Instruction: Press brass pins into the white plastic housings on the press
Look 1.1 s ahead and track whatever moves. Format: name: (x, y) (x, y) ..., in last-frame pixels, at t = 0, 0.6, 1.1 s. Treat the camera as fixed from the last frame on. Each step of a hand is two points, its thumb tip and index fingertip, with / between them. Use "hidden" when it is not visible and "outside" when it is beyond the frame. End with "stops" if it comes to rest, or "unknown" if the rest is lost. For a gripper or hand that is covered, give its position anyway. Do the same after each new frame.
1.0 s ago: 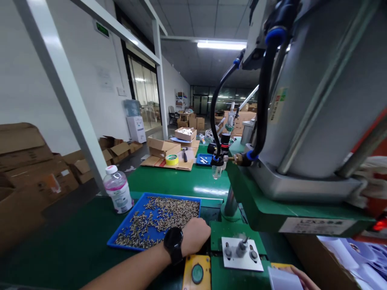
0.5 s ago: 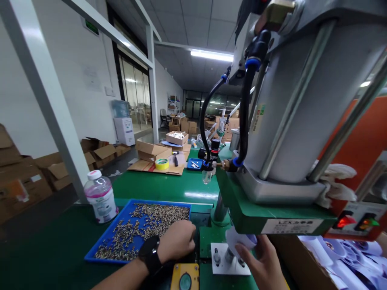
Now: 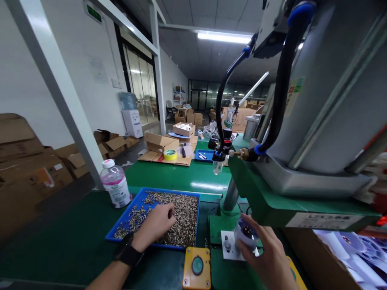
left hand: (176, 214)/(171, 219) (203, 239)/(201, 236) (207, 224)/(203, 219)

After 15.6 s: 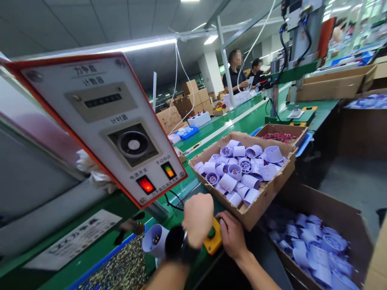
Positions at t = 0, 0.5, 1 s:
right hand: (222, 220)/(215, 222) (221, 220)/(214, 223) (222, 227)/(217, 230)

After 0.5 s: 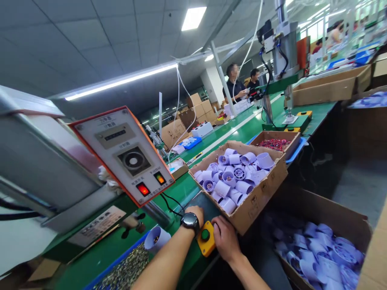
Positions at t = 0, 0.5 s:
right hand: (216, 224)/(210, 227) (216, 231)/(213, 235)

